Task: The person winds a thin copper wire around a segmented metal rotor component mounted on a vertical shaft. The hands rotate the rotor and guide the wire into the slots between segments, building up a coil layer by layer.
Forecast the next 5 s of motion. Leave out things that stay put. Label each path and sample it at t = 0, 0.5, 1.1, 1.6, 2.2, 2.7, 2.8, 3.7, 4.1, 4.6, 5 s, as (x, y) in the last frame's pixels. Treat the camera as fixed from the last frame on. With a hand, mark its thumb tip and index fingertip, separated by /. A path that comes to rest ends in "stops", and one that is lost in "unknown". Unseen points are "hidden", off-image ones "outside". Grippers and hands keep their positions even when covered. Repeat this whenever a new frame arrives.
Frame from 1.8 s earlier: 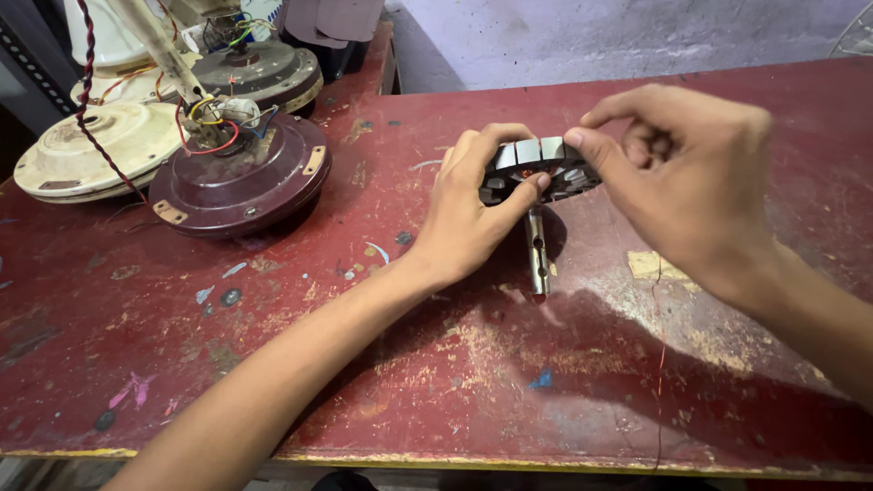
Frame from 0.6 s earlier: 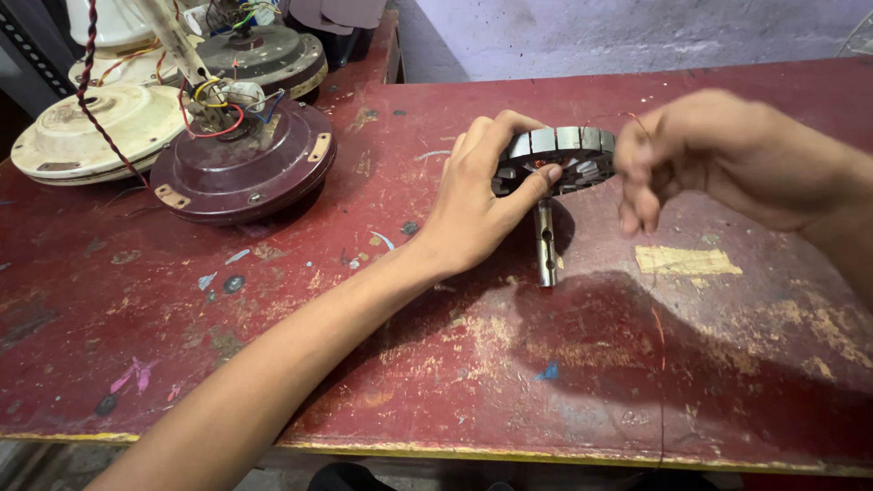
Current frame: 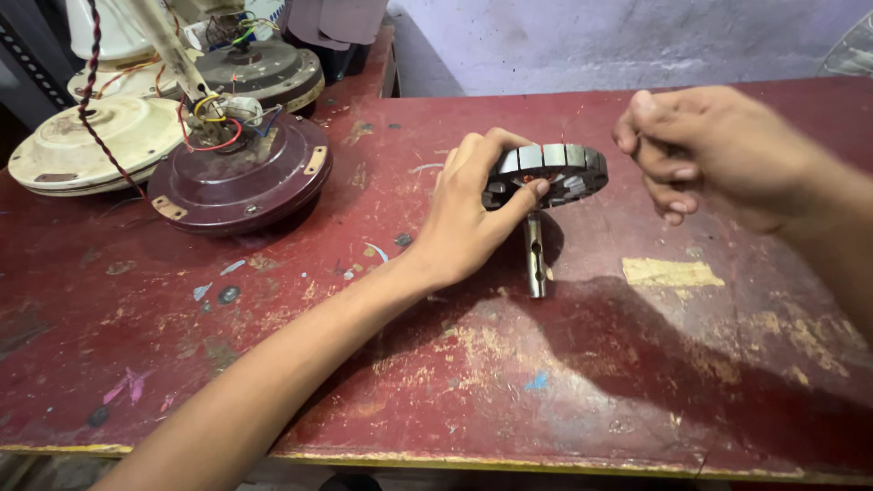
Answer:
thin copper wire: (619, 239) (570, 120) (650, 337) (627, 344) (617, 388) (639, 399) (639, 400) (560, 348) stops
left hand: (542, 187)/(524, 152) (543, 188)/(528, 141) (534, 195)/(537, 125) (521, 196)/(537, 145) (526, 164)/(537, 149) (542, 187)/(535, 149) (541, 187)/(534, 146) (531, 185)/(528, 145) (535, 185)/(531, 146) (542, 185)/(539, 143) (537, 184)/(532, 155)
right hand: (651, 105)/(642, 155) (606, 121)/(596, 117) (541, 196)/(520, 154) (537, 214)/(530, 194) (546, 260)/(529, 263) (544, 283)/(530, 270) (533, 283)/(526, 273) (552, 188)/(565, 146) (552, 189)/(560, 146) (555, 178)/(563, 149) (560, 182)/(565, 146)

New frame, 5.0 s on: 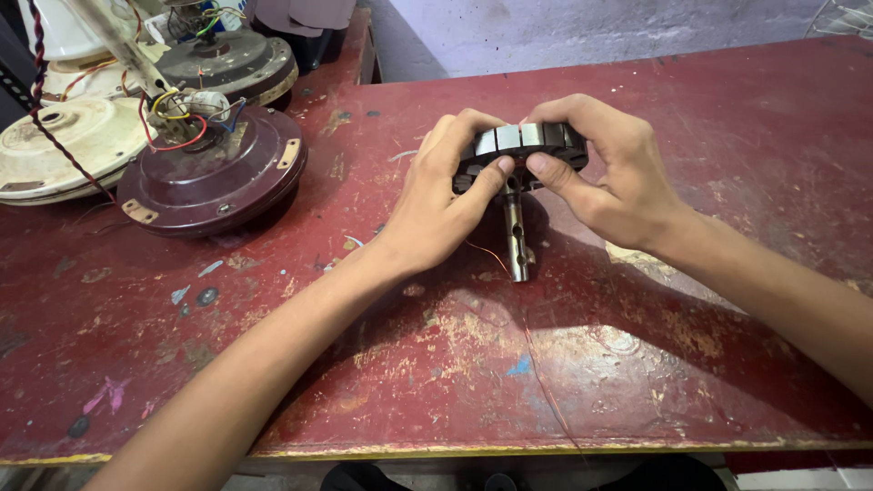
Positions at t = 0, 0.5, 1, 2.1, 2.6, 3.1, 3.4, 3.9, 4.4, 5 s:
thin copper wire: (527, 329) (527, 329) (527, 329) (527, 329) (527, 329) (527, 329) (527, 329) (527, 329) (493, 248) (602, 304)
left hand: (504, 165)/(498, 135) (503, 168)/(496, 132) (501, 162)/(494, 129) (499, 163)/(492, 126) (501, 166)/(491, 134) (499, 165)/(498, 127) (406, 109)/(412, 87) (500, 172)/(486, 141) (500, 163)/(499, 128) (482, 160)/(492, 135)
right hand: (529, 162)/(533, 125) (527, 163)/(535, 132) (518, 166)/(525, 137) (510, 175)/(518, 128) (509, 178)/(521, 138) (531, 175)/(542, 116) (598, 136)/(606, 83) (574, 153)/(594, 131) (511, 220)/(520, 226) (530, 184)/(550, 222)

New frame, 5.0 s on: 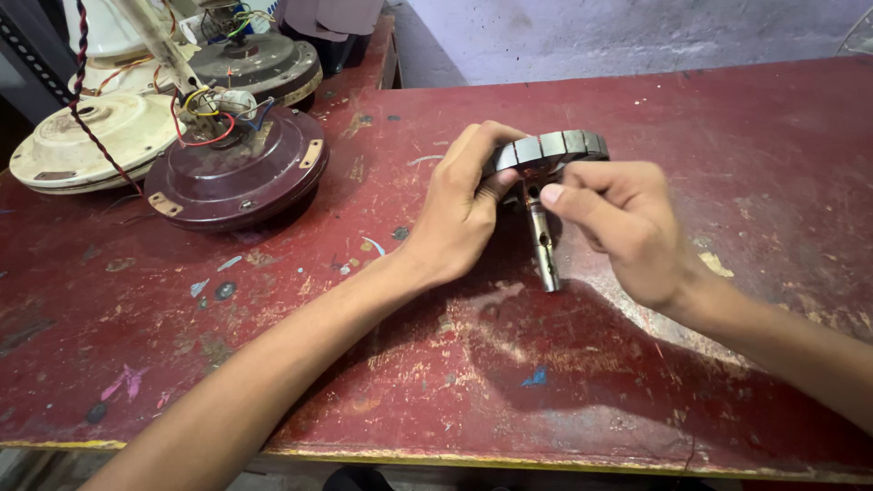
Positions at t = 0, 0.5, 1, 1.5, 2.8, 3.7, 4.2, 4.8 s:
thin copper wire: (641, 321) (658, 332) (673, 282) (643, 278) (642, 282) (616, 324) (601, 336) (597, 343)
left hand: (508, 169)/(520, 144) (537, 178)/(519, 137) (530, 176)/(521, 143) (532, 179)/(517, 144) (533, 180)/(517, 141) (529, 180)/(517, 127) (505, 180)/(531, 142) (514, 152)/(533, 136)
right hand: (558, 195)/(576, 233) (561, 202)/(610, 242) (607, 143)/(610, 167) (575, 119)/(588, 122) (576, 89)/(617, 111) (529, 152)/(530, 151) (523, 199)/(552, 214) (513, 232)/(546, 237)

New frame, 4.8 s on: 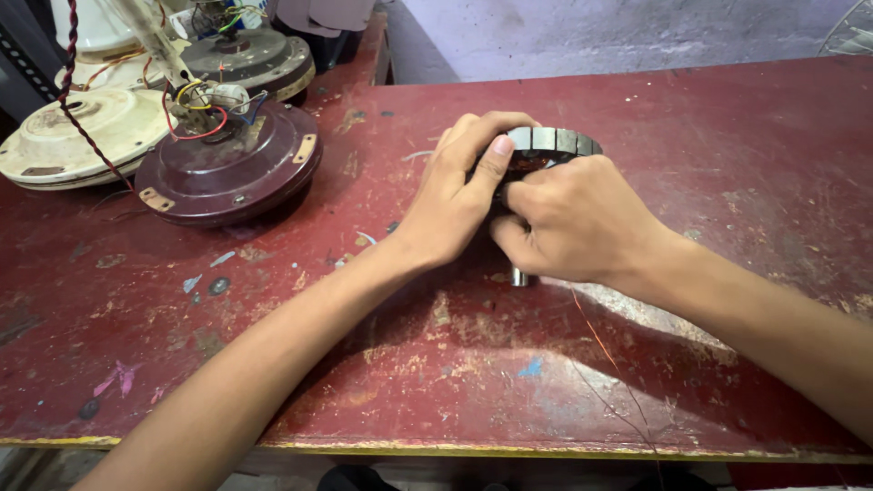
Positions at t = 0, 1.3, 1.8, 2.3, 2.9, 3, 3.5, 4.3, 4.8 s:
thin copper wire: (591, 327) (560, 303) (560, 303) (560, 303) (560, 303) (560, 303) (560, 303) (616, 322) (529, 191)
left hand: (509, 140)/(528, 125) (503, 167)/(508, 101) (491, 165)/(508, 129) (498, 163)/(503, 123) (505, 161)/(504, 123) (507, 166)/(503, 123) (504, 154)/(510, 124) (500, 166)/(510, 129) (522, 171)/(512, 131)
right hand: (508, 221)/(541, 225) (529, 181)/(536, 127) (510, 173)/(529, 133) (507, 165)/(524, 129) (524, 169)/(529, 121) (526, 165)/(531, 124) (558, 151)/(570, 120) (527, 180)/(527, 211) (550, 211)/(585, 229)

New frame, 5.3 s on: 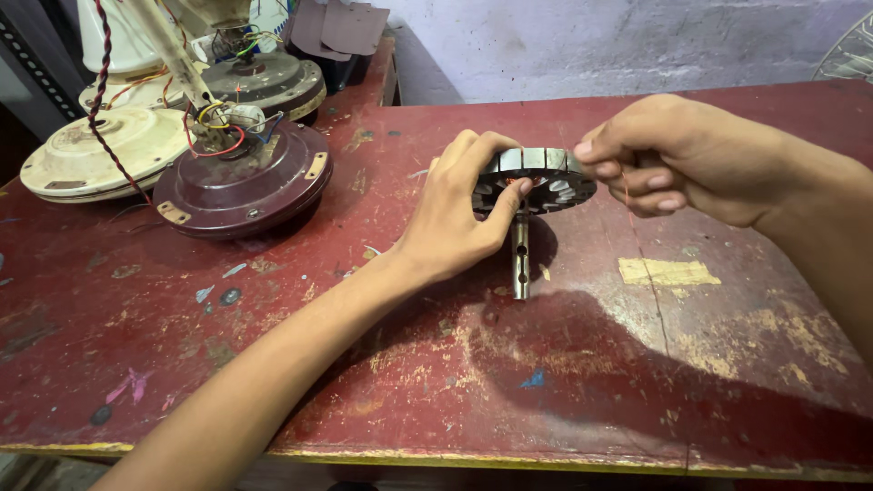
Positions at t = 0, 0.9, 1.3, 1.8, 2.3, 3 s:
thin copper wire: (649, 273) (610, 267) (620, 270) (685, 253) (782, 299) (674, 270)
left hand: (526, 185)/(516, 156) (542, 193)/(524, 154) (535, 187)/(512, 154) (537, 184)/(514, 151) (537, 185)/(517, 151) (538, 195)/(517, 124)
right hand: (588, 147)/(628, 173) (552, 126)/(546, 142) (576, 154)/(598, 184) (610, 124)/(608, 158) (641, 204)/(640, 203) (666, 129)/(575, 136)

